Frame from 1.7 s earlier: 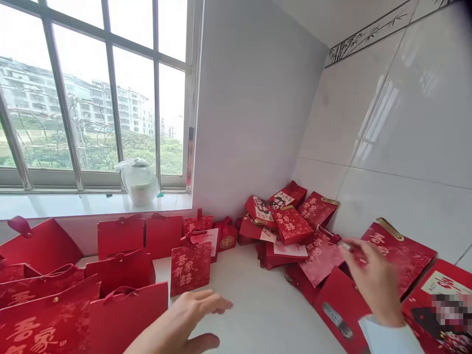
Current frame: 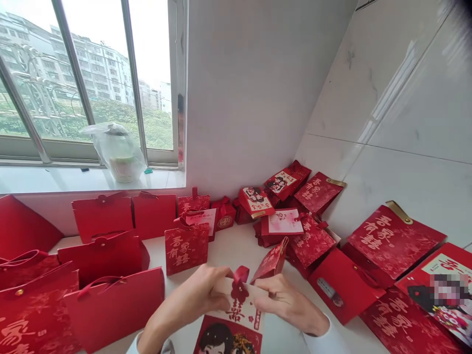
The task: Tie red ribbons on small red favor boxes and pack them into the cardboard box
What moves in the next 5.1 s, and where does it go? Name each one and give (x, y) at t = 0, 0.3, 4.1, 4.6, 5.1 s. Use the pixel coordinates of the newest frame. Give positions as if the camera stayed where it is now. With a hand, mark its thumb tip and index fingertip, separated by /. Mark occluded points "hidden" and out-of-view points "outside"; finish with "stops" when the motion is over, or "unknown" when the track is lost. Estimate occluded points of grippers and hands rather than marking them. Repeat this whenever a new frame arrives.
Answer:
red and white cartoon couple favor box: (232, 325) (210, 333) hidden (216, 338) outside
small red floral favor box with gold lettering: (271, 262) (289, 262) (212, 280) stops
red favor box with pale printed top: (283, 224) (283, 224) (255, 267) (251, 264) (251, 264)
left hand: (225, 303)/(233, 280) (203, 308)/(207, 318) unknown
right hand: (256, 301)/(267, 312) (290, 254)/(296, 248) (275, 261)/(276, 245) (225, 295)/(221, 279) (241, 285)/(237, 275)

